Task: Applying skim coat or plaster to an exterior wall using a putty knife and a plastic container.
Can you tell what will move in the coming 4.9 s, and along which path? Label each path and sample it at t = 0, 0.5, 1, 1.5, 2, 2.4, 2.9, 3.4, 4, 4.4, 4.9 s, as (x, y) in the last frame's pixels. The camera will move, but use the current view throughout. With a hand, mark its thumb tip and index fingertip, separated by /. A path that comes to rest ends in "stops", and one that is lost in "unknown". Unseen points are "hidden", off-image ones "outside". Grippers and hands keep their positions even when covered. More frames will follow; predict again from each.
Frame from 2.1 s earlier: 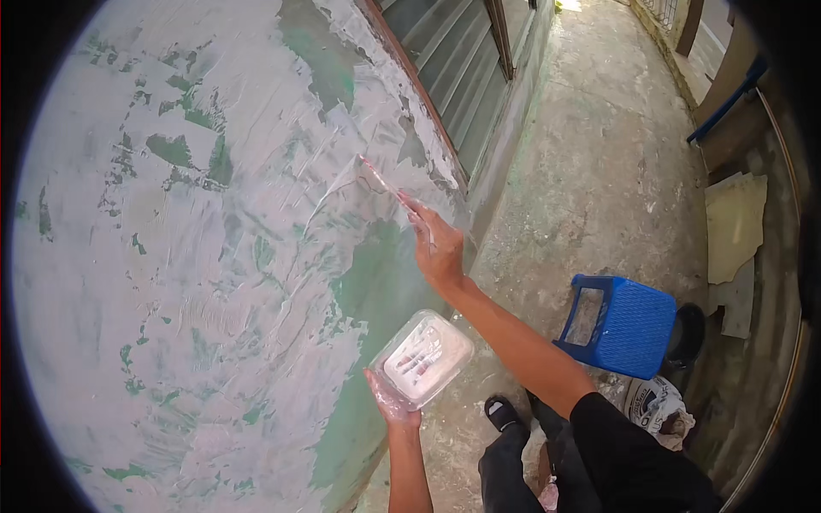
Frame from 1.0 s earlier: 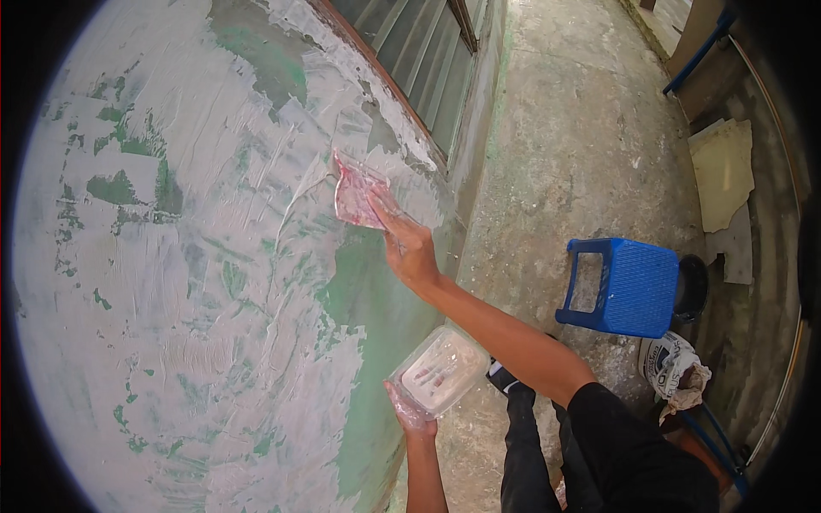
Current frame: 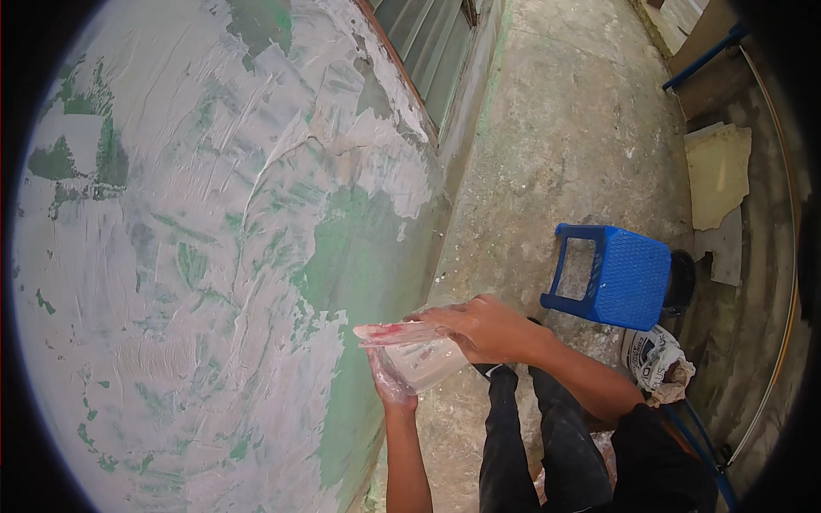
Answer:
red-stained plastic putty scraper: (400, 333) (404, 358) (405, 346) (425, 359) (422, 278) (411, 306) (416, 264) (347, 306) (364, 322) (352, 296) (451, 136)
clear rectangular plastic container: (421, 357) (423, 343) (424, 342) (430, 337) (428, 341) (420, 338) (418, 338) (415, 371) (427, 363) (434, 353) (427, 349)
left hand: (365, 350)/(389, 334) (365, 345)/(390, 327) (364, 338)/(392, 324) (368, 340)/(399, 321) (362, 335)/(391, 314) (359, 336)/(386, 314) (354, 344)/(380, 323) (364, 368)/(384, 352) (366, 364)/(385, 347) (369, 360)/(386, 345) (370, 348)/(396, 334)
right hand: (448, 332)/(415, 303) (461, 347)/(418, 338) (458, 335)/(413, 325) (458, 356)/(427, 348) (466, 294)/(441, 258) (461, 310)/(437, 281) (439, 294)/(428, 275) (381, 325)/(355, 296) (398, 338)/(369, 310) (379, 323)/(362, 289) (455, 166)/(455, 146)

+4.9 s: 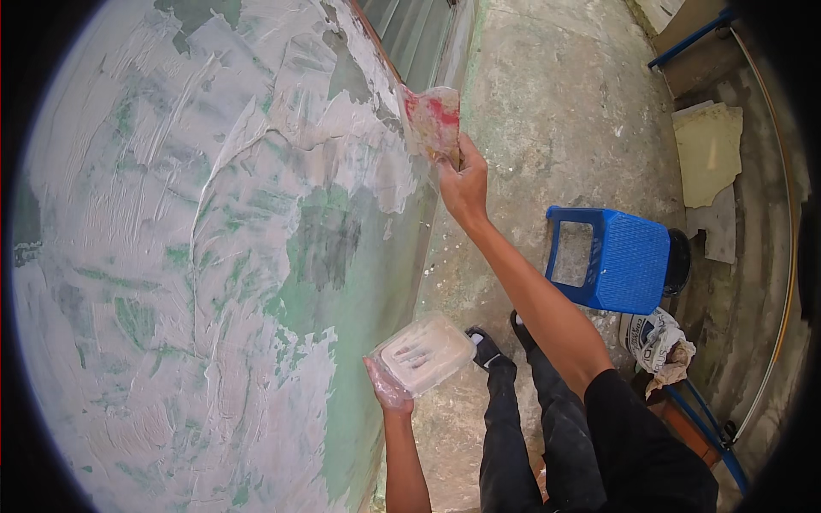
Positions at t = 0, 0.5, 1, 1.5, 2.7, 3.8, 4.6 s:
red-stained plastic putty scraper: (434, 122) (400, 194) (388, 199) (389, 265) (431, 381) (428, 378) (406, 279)
clear rectangular plastic container: (422, 354) (430, 353) (435, 351) (434, 351) (438, 350) (436, 351) (420, 358)
left hand: (361, 359)/(388, 341) (371, 357)/(396, 342) (379, 355)/(403, 337) (378, 357)/(401, 339) (381, 365)/(406, 343) (376, 376)/(399, 348) (364, 379)/(385, 352)
right hand: (440, 155)/(438, 132) (409, 232)/(399, 200) (400, 243)/(392, 200) (427, 291)/(411, 253) (469, 364)/(423, 379) (476, 364)/(430, 365) (427, 316)/(421, 287)

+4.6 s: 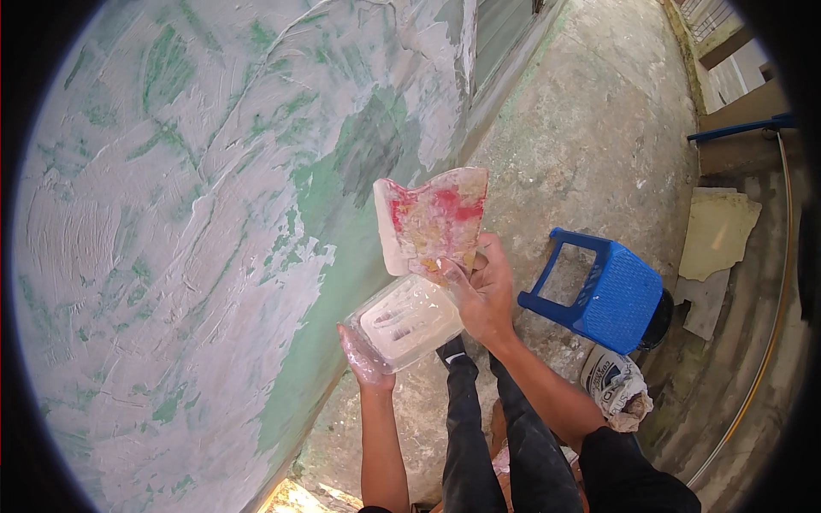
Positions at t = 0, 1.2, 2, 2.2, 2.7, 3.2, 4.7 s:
red-stained plastic putty scraper: (432, 223) (375, 258) (359, 206) (328, 297) (314, 255) (426, 290) (451, 316)
clear rectangular plastic container: (404, 321) (414, 333) (418, 324) (411, 328) (422, 329) (436, 331) (467, 342)
left hand: (340, 325)/(369, 305) (351, 326)/(372, 312) (367, 322)/(379, 310) (368, 340)/(378, 328) (379, 326)/(393, 312) (374, 307)/(395, 294) (391, 321)/(418, 307)
right hand: (441, 267)/(445, 236) (378, 279)/(387, 240) (367, 260)/(374, 212) (357, 317)/(352, 280) (342, 287)/(339, 245) (474, 300)/(439, 268) (499, 313)/(469, 294)

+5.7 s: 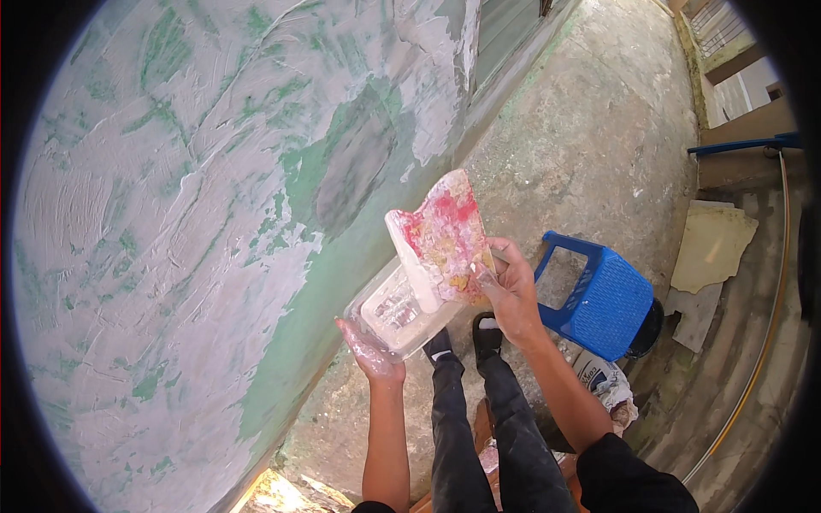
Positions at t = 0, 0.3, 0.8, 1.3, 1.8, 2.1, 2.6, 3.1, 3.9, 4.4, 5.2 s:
red-stained plastic putty scraper: (441, 239) (417, 166) (380, 237) (326, 285) (338, 260) (393, 185) (352, 263) (310, 291) (363, 193) (320, 299) (583, 353)
clear rectangular plastic container: (403, 308) (385, 310) (368, 340) (394, 317) (394, 316) (390, 320) (408, 311) (399, 316) (423, 315) (410, 315) (548, 370)
left hand: (336, 321)/(364, 297) (328, 324)/(351, 302) (322, 345)/(343, 327) (344, 331)/(347, 319) (332, 319)/(355, 305) (341, 312)/(363, 299) (355, 313)/(363, 299) (359, 320)/(369, 306) (355, 315)/(367, 301) (360, 309)/(369, 293) (538, 312)/(542, 313)
right hand: (470, 269)/(471, 244) (426, 211)/(433, 188) (384, 259)/(384, 226) (355, 297)/(344, 273) (365, 287)/(355, 251) (403, 234)/(402, 196) (379, 283)/(370, 252) (348, 310)/(334, 276) (384, 252)/(376, 204) (367, 324)/(358, 287) (604, 376)/(610, 344)

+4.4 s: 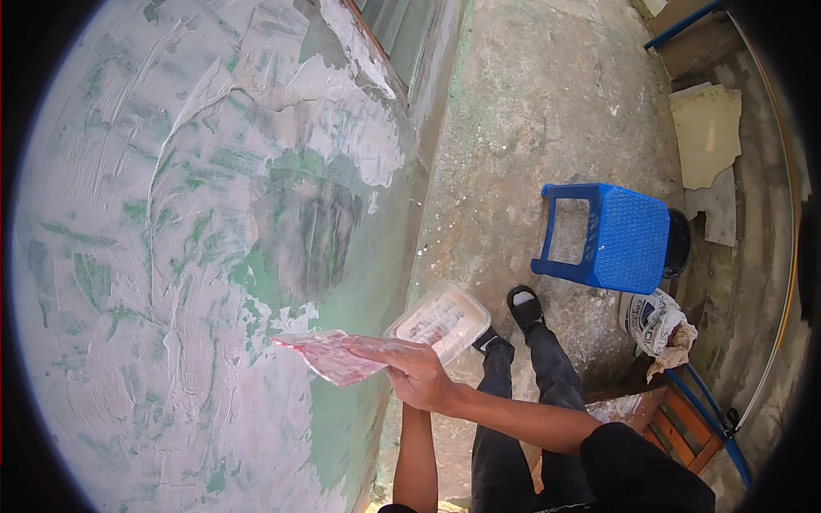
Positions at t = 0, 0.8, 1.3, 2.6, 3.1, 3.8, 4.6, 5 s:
red-stained plastic putty scraper: (336, 357) (606, 316) (684, 337) (696, 297) (694, 275) (679, 267) (688, 293) (692, 314)
clear rectangular plastic container: (437, 327) (581, 338) (656, 366) (681, 323) (681, 304) (668, 296) (677, 322) (684, 340)
small clear plastic scoop cup: hidden hidden (718, 412) (603, 392) (673, 354) (671, 346) (669, 338) (698, 373)
left hand: (389, 339)/(393, 321) (546, 291)/(556, 285) (661, 337)/(658, 320) (697, 303)/(692, 287) (697, 279)/(689, 262) (684, 271)/(675, 261) (689, 301)/(683, 285) (691, 321)/(685, 307)
right hand: (388, 361)/(362, 336) (638, 327)/(631, 297) (702, 359)/(715, 339) (604, 400)/(602, 404) (664, 358)/(666, 364) (621, 316)/(625, 309) (659, 340)/(662, 345) (694, 376)/(694, 386)

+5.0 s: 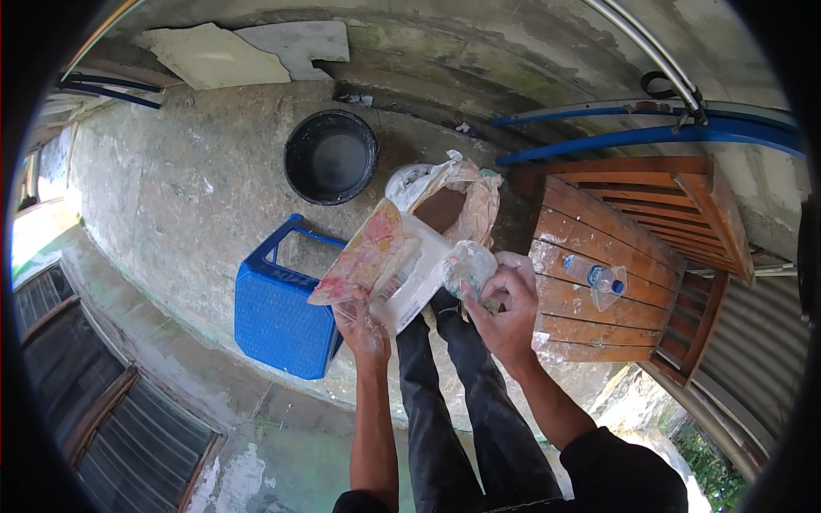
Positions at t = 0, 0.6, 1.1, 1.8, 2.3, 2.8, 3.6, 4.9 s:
red-stained plastic putty scraper: (363, 256) (373, 261) (369, 264) (361, 274) (379, 299) (412, 500) hidden outside
clear rectangular plastic container: (405, 273) (414, 274) (410, 277) (405, 294) (425, 325) (466, 500) outside outside
small clear plastic scoop cup: (468, 268) (438, 296) (451, 284) (539, 285) (540, 288) hidden hidden hidden
left hand: (359, 290)/(347, 274) (369, 296)/(352, 281) (364, 299)/(348, 284) (355, 309)/(342, 293) (366, 340)/(354, 319) (397, 504)/(393, 471) outside outside
right hand: (464, 289)/(485, 291) (443, 327)/(454, 321) (449, 305)/(467, 307) (545, 281)/(548, 276) (542, 286)/(553, 271) (498, 511)/(484, 503) unknown

